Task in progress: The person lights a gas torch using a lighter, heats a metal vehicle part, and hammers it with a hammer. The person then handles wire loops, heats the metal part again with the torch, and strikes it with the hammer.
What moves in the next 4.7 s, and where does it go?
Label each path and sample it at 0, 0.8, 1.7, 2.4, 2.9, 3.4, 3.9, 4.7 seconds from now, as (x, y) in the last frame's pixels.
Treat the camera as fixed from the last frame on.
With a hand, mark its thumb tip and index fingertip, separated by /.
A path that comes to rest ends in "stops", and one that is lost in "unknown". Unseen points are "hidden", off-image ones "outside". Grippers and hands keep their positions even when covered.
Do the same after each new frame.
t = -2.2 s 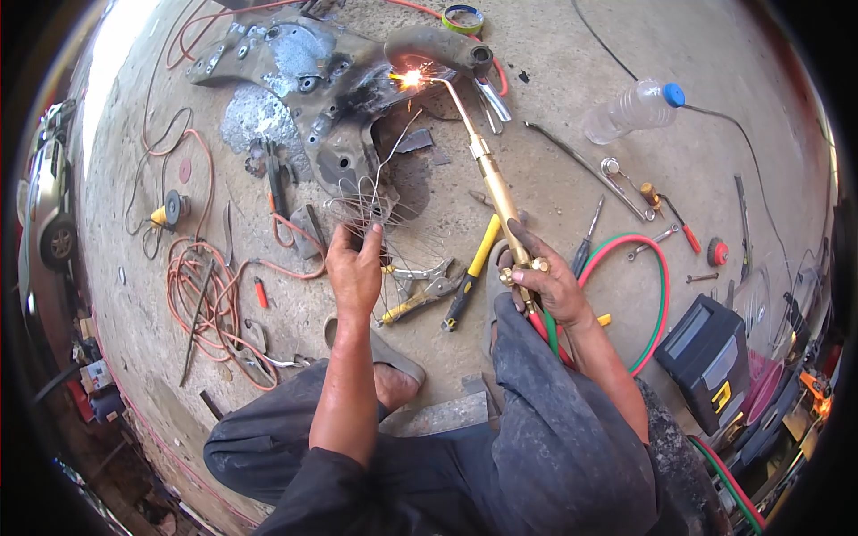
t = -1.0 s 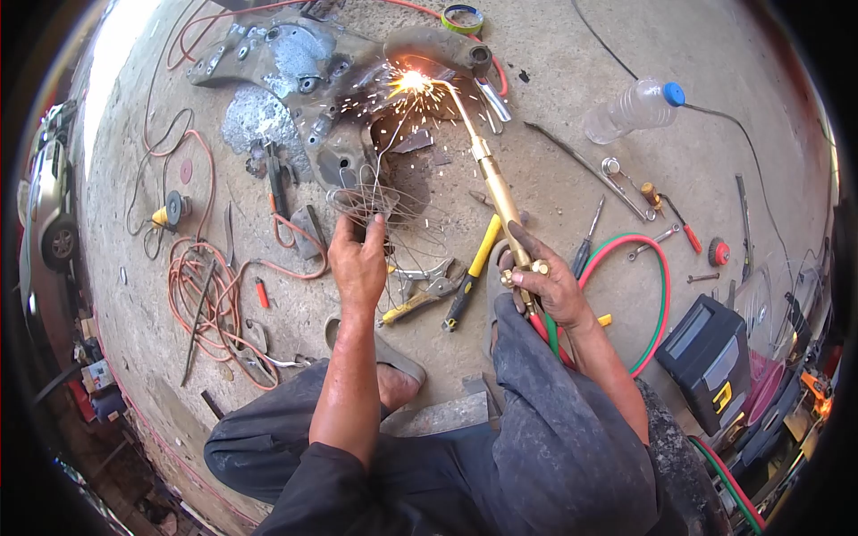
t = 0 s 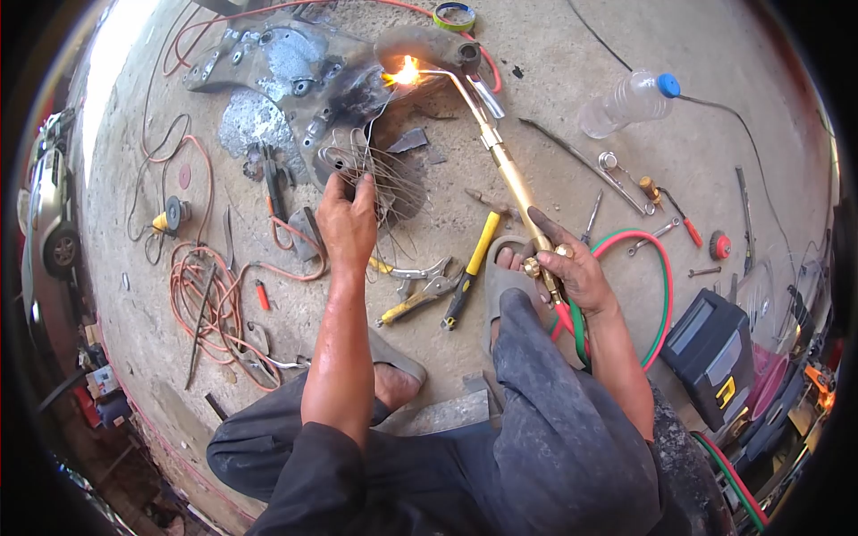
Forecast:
brass gas torch with red and green hoses: (507, 167) (502, 168) (500, 168) (499, 170) (499, 172) (501, 196) (520, 220) (667, 252)
bundle of wire loops: (365, 167) (363, 168) (366, 167) (372, 190) (376, 199) (393, 214) (395, 204) (359, 258)
left hand: (365, 175)/(359, 173) (365, 178)/(358, 177) (365, 176)/(360, 172) (376, 200)/(370, 194) (382, 210)/(379, 209) (389, 236)/(389, 224) (436, 222)/(436, 220) (357, 300)/(344, 256)
right hand: (540, 257)/(529, 215) (536, 256)/(524, 215) (532, 259)/(523, 214) (530, 261)/(522, 217) (528, 260)/(522, 216) (539, 306)/(532, 253) (565, 365)/(558, 295) (603, 400)/(658, 326)

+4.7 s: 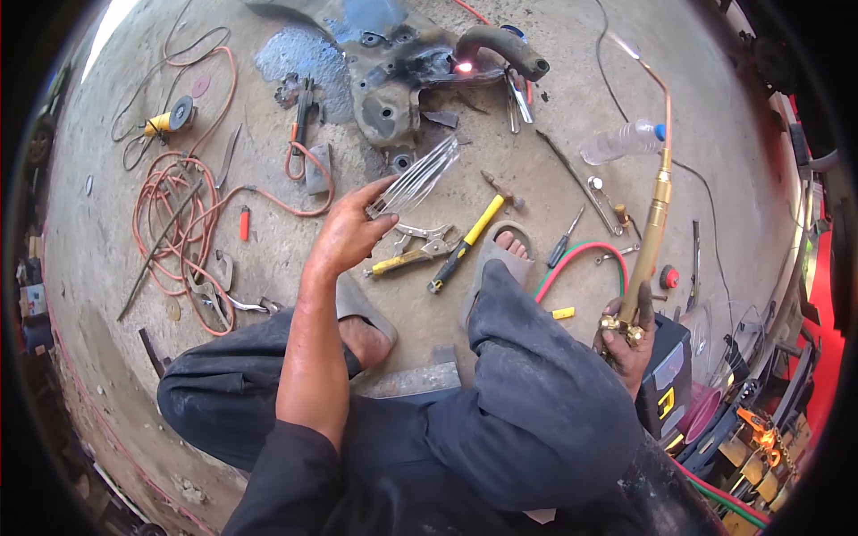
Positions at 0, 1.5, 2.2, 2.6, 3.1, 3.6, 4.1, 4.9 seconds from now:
brass gas torch with red and green hoses: (658, 214) (630, 261) stops
bundle of wire loops: (413, 181) (298, 253) (386, 311) (361, 331) (274, 281) (252, 306) stops
hammer with yellow and black handle: (473, 234) (473, 234) (473, 234) (473, 234) (473, 234) (473, 234) (464, 222) (386, 91)
left hand: (393, 221)/(391, 180) (344, 223)/(340, 182) (459, 365)/(483, 309) (460, 307)/(466, 281) (261, 195)/(257, 188) (304, 212)/(298, 203) (461, 235)/(457, 221) (385, 96)/(375, 82)
right hand: (605, 332)/(644, 279) (551, 249)/(549, 232) (556, 176)/(528, 166) (605, 181)/(586, 171) (512, 199)/(503, 196) (493, 239)/(498, 229) (505, 259)/(510, 254) (517, 293)/(520, 276)

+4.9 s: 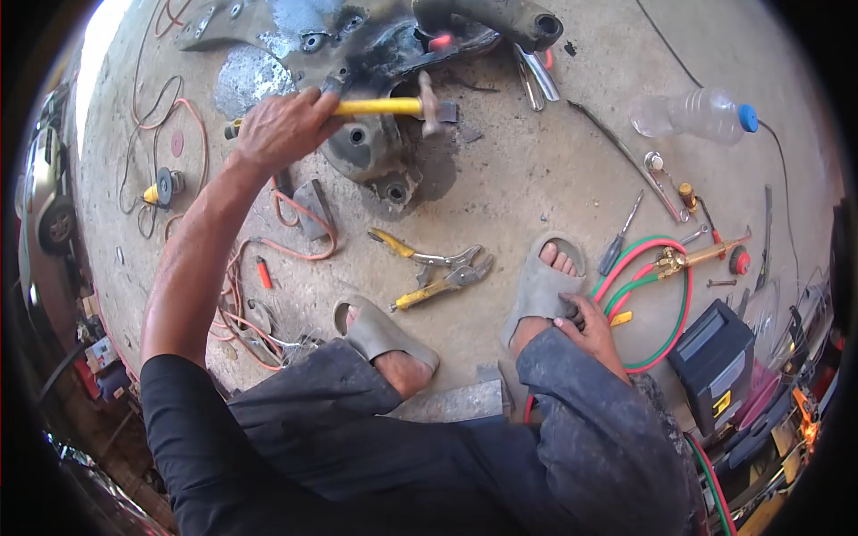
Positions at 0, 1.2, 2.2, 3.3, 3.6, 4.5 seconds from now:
hammer with yellow and black handle: (346, 109) (336, 113) (349, 119) (412, 140) (426, 132) (456, 147)
left hand: (340, 122)/(322, 110) (340, 124)/(316, 115) (347, 127)/(340, 148) (418, 147)/(423, 166) (428, 135)/(432, 157) (462, 144)/(457, 161)
right hand: (558, 323)/(562, 297) (558, 326)/(563, 299) (559, 324)/(563, 298) (561, 329)/(566, 303) (562, 328)/(567, 301) outside

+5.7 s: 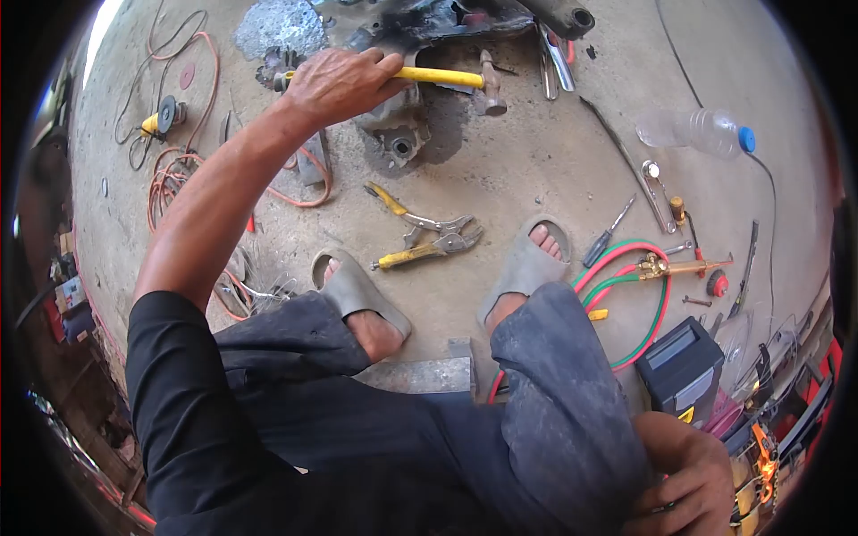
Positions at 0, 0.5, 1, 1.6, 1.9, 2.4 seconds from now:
hammer with yellow and black handle: (399, 74) (391, 45) (398, 49) (371, 71) (246, 240) hidden
left hand: (402, 84)/(385, 69) (398, 55)/(378, 45) (407, 60)/(384, 49) (385, 81)/(361, 69) (253, 252)/(238, 244) (260, 236)/(249, 223)
right hand: outside (640, 389)/(646, 329) (623, 365)/(619, 310) (620, 369)/(622, 313) (639, 503)/(682, 413) outside/(550, 524)

